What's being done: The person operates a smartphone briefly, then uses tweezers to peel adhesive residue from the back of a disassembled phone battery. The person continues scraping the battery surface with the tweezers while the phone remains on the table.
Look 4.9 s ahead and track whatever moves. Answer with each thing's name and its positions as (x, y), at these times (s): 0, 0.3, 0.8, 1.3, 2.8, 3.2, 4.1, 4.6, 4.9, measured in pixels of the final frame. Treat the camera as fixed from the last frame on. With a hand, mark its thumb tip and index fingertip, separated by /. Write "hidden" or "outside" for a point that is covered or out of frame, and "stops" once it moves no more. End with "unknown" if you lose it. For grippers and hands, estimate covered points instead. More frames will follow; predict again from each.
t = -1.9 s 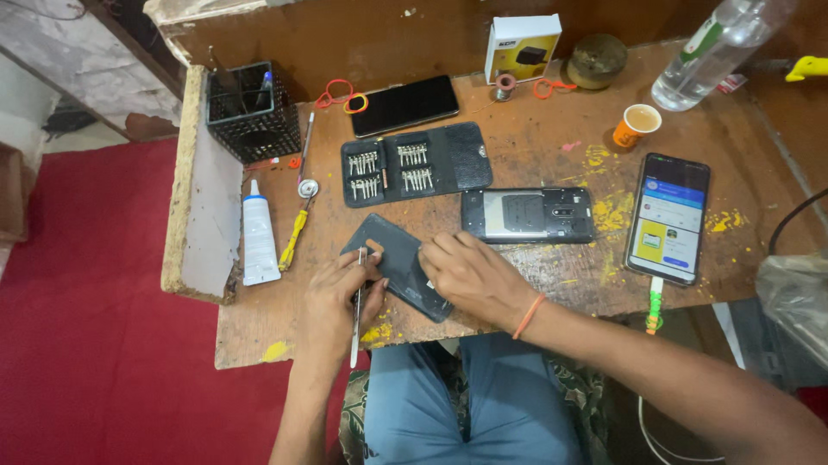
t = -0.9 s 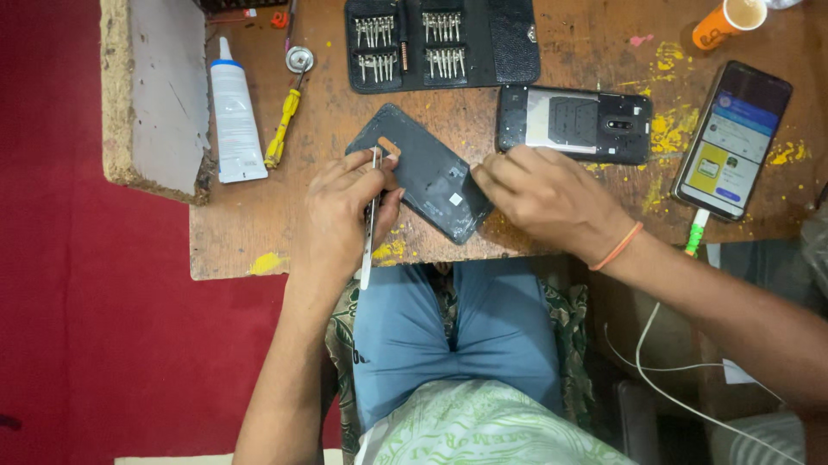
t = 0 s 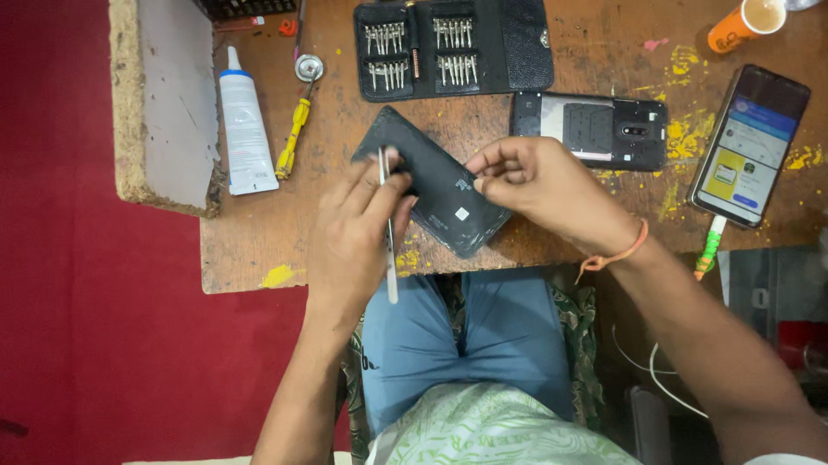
black phone back cover: (433, 180) (423, 157) (427, 161) (428, 164) (421, 164) (424, 163) (408, 160) (446, 149) (449, 166)
metal tweezers: (388, 226) (340, 184) (354, 205) (351, 210) (350, 205) (353, 208) (335, 212) (363, 233) (315, 213)
left hand: (408, 199)/(397, 171) (389, 138)/(348, 90) (385, 156)/(349, 115) (386, 167)/(353, 131) (383, 162)/(347, 125) (382, 165)/(346, 128) (364, 157)/(330, 127) (387, 189)/(377, 173) (363, 176)/(351, 172)
right hand: (482, 189)/(470, 172) (480, 167)/(466, 152) (487, 156)/(476, 150) (476, 151)/(468, 153) (481, 160)/(465, 147) (462, 165)/(455, 159) (487, 189)/(477, 168) (515, 181)/(515, 162) (515, 187)/(521, 170)

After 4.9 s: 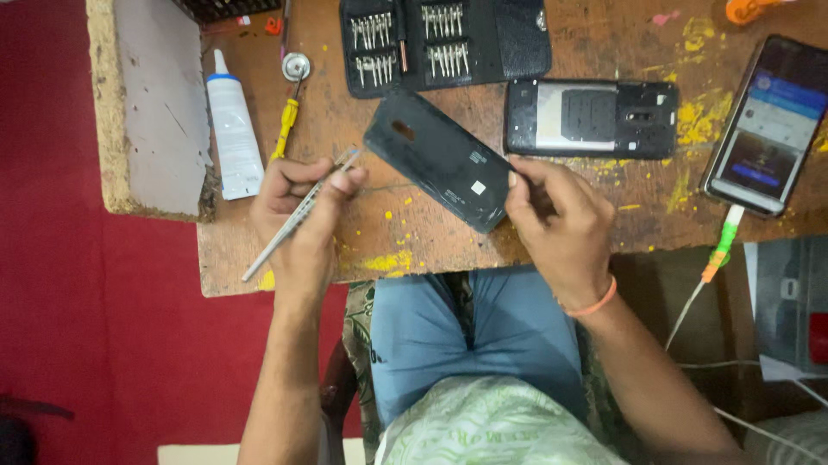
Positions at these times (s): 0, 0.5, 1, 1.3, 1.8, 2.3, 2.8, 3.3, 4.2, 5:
black phone back cover: (440, 159) (425, 193) (425, 190) (423, 192) (417, 196) (419, 197) (420, 197) (419, 195) (425, 187) (427, 187)
metal tweezers: (300, 214) (389, 200) (395, 206) (387, 196) (414, 214) (418, 227) (407, 203) (411, 190) hidden (394, 181)
left hand: (348, 174)/(336, 170) (420, 176)/(404, 171) (422, 176)/(408, 174) (425, 177)/(414, 176) (447, 201)/(436, 197) (445, 205)/(438, 201) (438, 189)/(427, 185) (429, 176)/(415, 174) (430, 175)/(420, 164) (426, 162)/(421, 156)
right hand: (510, 178)/(515, 161) (473, 219)/(471, 188) (468, 223)/(459, 195) (466, 221)/(462, 198) (468, 229)/(471, 211) (470, 229)/(479, 216) (469, 230)/(466, 197) (472, 226)/(457, 184) (465, 219)/(460, 170) (470, 225)/(460, 176)

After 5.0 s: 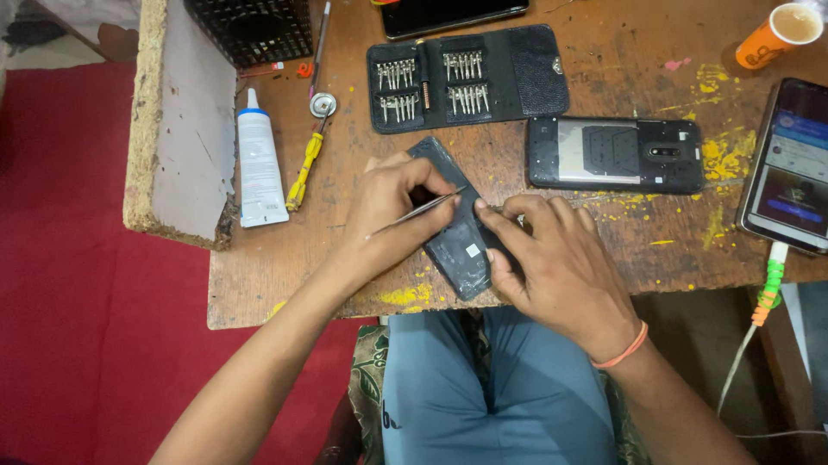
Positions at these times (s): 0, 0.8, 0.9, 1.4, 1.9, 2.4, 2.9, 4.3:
black phone back cover: (448, 220) (448, 221) (448, 219) (448, 221) (448, 222) (447, 228) (450, 245) (447, 239)
metal tweezers: (414, 213) (409, 206) (409, 209) (409, 207) (408, 210) (387, 187) (404, 195) (397, 197)
right hand: (494, 259)/(483, 207) (497, 259)/(482, 209) (497, 258)/(482, 208) (496, 258)/(483, 209) (496, 259)/(483, 209) (495, 269)/(487, 222) (486, 294)/(495, 255) (482, 289)/(492, 251)

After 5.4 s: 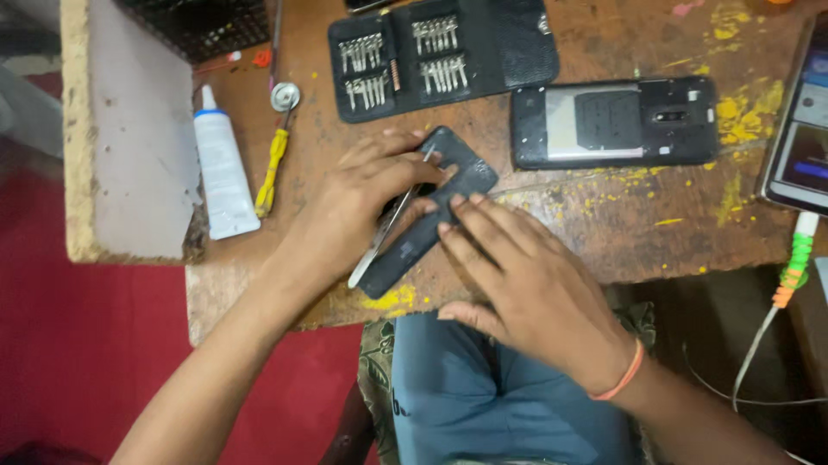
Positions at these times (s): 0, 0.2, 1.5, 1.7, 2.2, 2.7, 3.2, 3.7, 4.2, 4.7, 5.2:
black phone back cover: (423, 213) (408, 208) stops
metal tweezers: (392, 217) (408, 219) (411, 192) (413, 201) (417, 191) (404, 200) (409, 198) (411, 199) (407, 193) (409, 196) (398, 205)
left hand: (436, 200)/(441, 173) (451, 198)/(448, 176) (459, 176)/(446, 173) (461, 179)/(448, 177) (459, 175)/(448, 172) (458, 189)/(454, 183) (463, 192)/(459, 182) (460, 189)/(457, 182) (461, 187)/(460, 175) (457, 191)/(455, 182) (455, 196)/(443, 187)
right hand: (439, 316)/(451, 227) (435, 310)/(449, 224) (433, 299)/(452, 219) (434, 299)/(452, 216) (432, 298)/(452, 214) (429, 300)/(451, 210) stops

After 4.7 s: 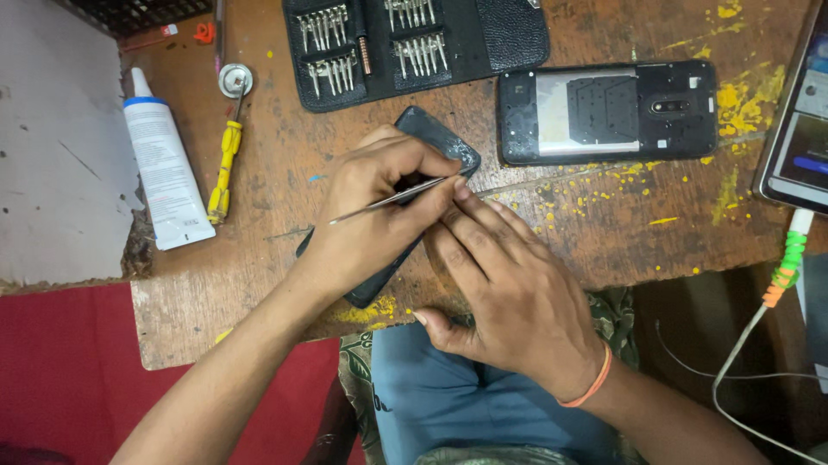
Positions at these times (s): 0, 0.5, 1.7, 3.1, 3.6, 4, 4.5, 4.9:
metal tweezers: (395, 198) (382, 208) (390, 195) (412, 199) (405, 196) (397, 207) (392, 213) (391, 211)
right hand: (415, 313)/(439, 217) (413, 313)/(438, 216) (451, 253)/(487, 160) (455, 252)/(493, 161) (455, 251)/(489, 164) (457, 250)/(485, 170) (457, 248)/(487, 179) (458, 248)/(484, 178)

